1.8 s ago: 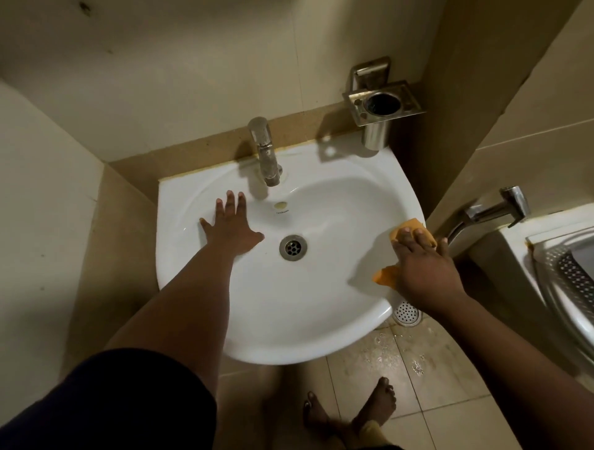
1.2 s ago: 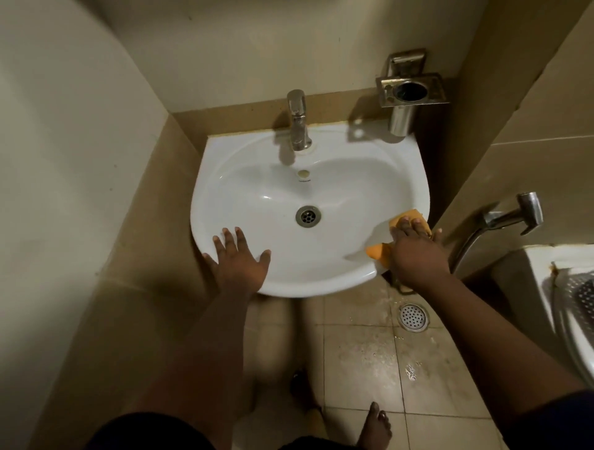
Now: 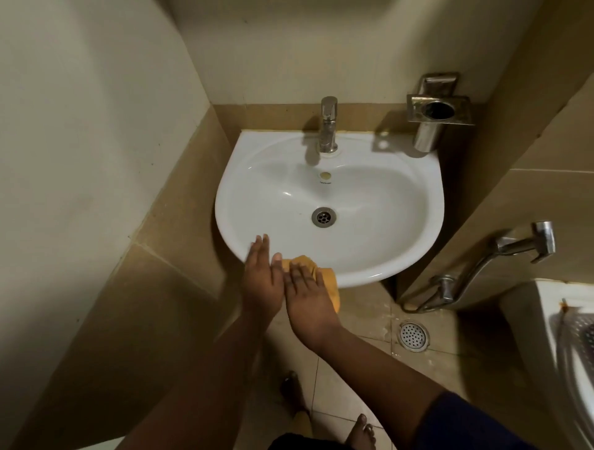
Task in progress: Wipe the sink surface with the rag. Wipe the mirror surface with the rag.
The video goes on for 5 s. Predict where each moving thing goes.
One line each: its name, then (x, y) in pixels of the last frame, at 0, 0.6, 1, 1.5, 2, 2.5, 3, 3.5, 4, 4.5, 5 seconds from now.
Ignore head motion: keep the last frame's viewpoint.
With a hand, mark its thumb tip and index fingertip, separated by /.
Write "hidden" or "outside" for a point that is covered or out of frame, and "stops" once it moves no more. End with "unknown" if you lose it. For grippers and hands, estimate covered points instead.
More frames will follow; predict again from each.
orange cleaning rag: (314, 278) (347, 299) (330, 191) outside outside hidden hidden hidden hidden hidden hidden
left hand: (281, 253)/(269, 238) (300, 249)/(291, 241) (309, 134)/(317, 139) outside unknown
right hand: (293, 295)/(288, 262) (349, 295)/(328, 269) (332, 198)/(324, 141) outside unknown

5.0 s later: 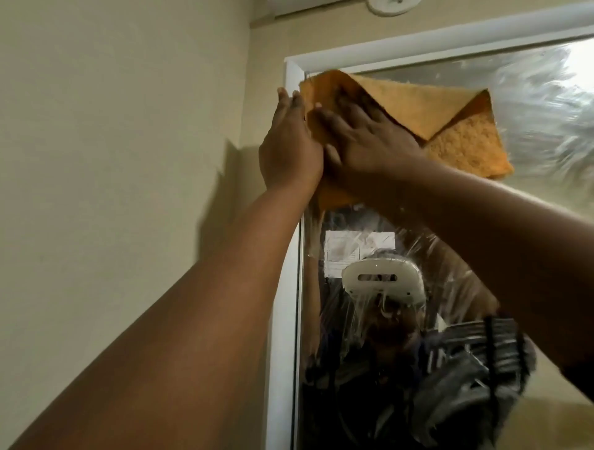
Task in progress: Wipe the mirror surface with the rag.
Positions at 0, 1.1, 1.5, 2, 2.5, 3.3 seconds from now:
orange cleaning rag: (399, 132) (406, 137) (559, 116) (421, 134) (438, 115) (493, 112)
left hand: (299, 121)/(294, 81) (292, 129)/(287, 90) (286, 136)/(286, 92) (297, 136)/(289, 94) (295, 132)/(287, 97) (293, 135)/(287, 99)
right hand: (320, 141)/(322, 98) (327, 148)/(330, 103) (457, 113)/(481, 61) (333, 142)/(338, 97) (440, 108)/(454, 61) (436, 107)/(445, 68)

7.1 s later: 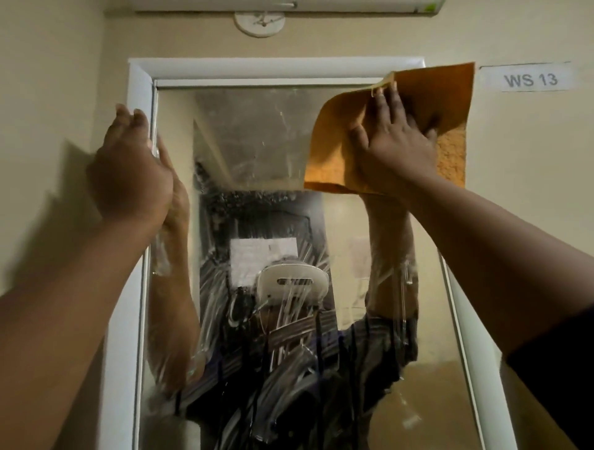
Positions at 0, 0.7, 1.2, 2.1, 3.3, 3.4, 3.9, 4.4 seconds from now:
orange cleaning rag: (394, 135) (424, 262) (374, 151) (335, 203) (229, 242) (220, 223) (231, 316) (233, 331)
left hand: (144, 144)/(135, 114) (144, 144)/(133, 112) (137, 145)/(135, 111) (135, 146)/(134, 118) (121, 235)/(129, 203) (117, 231)/(125, 205) (134, 274)/(131, 245) (116, 328)/(124, 284)
right hand: (355, 120)/(381, 85) (378, 249)/(396, 228) (327, 147)/(357, 116) (279, 198)/(313, 156) (156, 250)/(165, 189) (150, 235)/(156, 177) (152, 346)/(164, 283) (156, 357)/(174, 297)

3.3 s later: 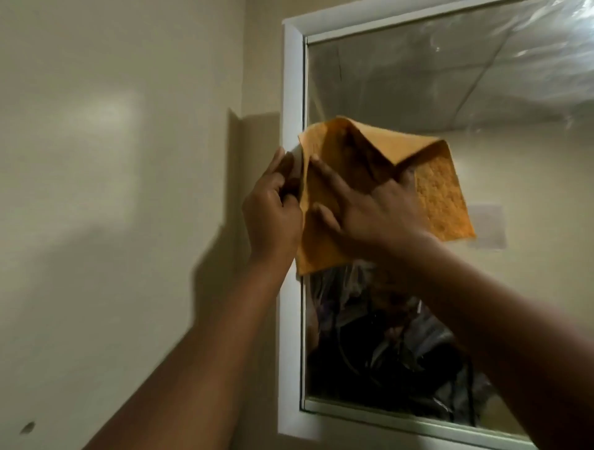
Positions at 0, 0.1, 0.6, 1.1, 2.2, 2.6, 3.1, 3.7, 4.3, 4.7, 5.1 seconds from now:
orange cleaning rag: (379, 190) (368, 172) (378, 259) (378, 273) (491, 383) (455, 395) (534, 411) (583, 330) (528, 326) outside (548, 351)
left hand: (283, 183)/(287, 156) (281, 180)/(285, 158) (294, 217)/(291, 192) (285, 258)/(287, 224) (334, 363)/(283, 325) (347, 376)/(301, 335) (378, 399)/(321, 351) (425, 409)/(371, 349) (490, 416)/(430, 342) (507, 407)/(444, 332) (513, 404)/(461, 329)
right hand: (316, 195)/(321, 141) (309, 183)/(312, 131) (314, 275)/(316, 226) (317, 284)/(323, 239) (429, 389)/(435, 328) (397, 398)/(405, 339) (468, 414)/(482, 346) (511, 329)/(539, 264) (470, 336)/(471, 277) (536, 389)/(541, 313) (479, 382)/(480, 310)

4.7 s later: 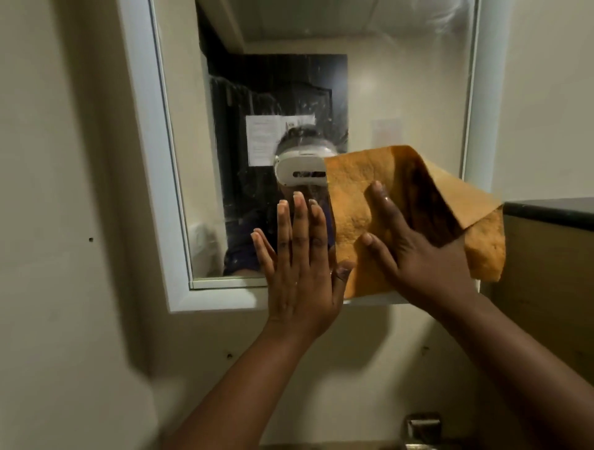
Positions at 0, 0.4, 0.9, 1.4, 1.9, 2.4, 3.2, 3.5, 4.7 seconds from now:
orange cleaning rag: (413, 221) (379, 208) (450, 185) (458, 212) (461, 161) (466, 157) (342, 141) (424, 99) (403, 65)
left hand: (345, 250)/(308, 205) (349, 247)/(318, 198) (355, 249)/(321, 203) (358, 251)/(325, 206) (358, 250)/(323, 206) (364, 250)/(330, 201) (356, 245)/(317, 200) (357, 245)/(318, 198) (332, 75)/(278, 19)
right hand: (366, 235)/(377, 180) (331, 239)/(339, 185) (403, 197)/(429, 141) (424, 227)/(444, 174) (433, 168)/(453, 116) (438, 165)/(465, 108) (299, 169)/(288, 114) (366, 119)/(377, 57) (347, 83)/(361, 16)

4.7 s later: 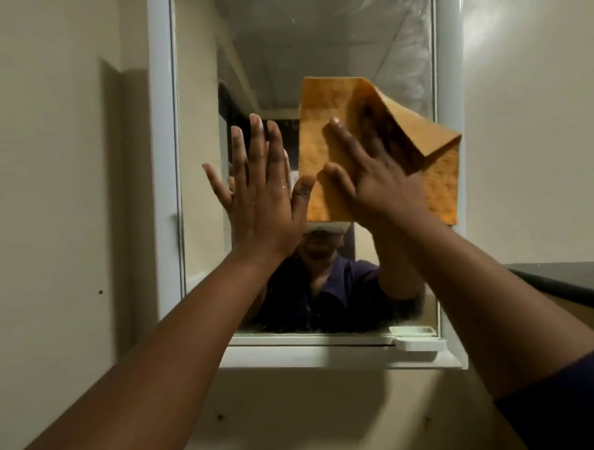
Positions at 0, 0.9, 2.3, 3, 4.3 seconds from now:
orange cleaning rag: (376, 153) (361, 96) (355, 51) (428, 73) (270, 184)
left hand: (311, 166)/(270, 122) (310, 110)/(263, 55) (227, 40)/outside (218, 40)/(174, 4) (159, 93)/(146, 59)
right hand: (329, 166)/(339, 117) (325, 105)/(336, 55) (301, 29)/outside (409, 24)/outside (226, 163)/(231, 120)

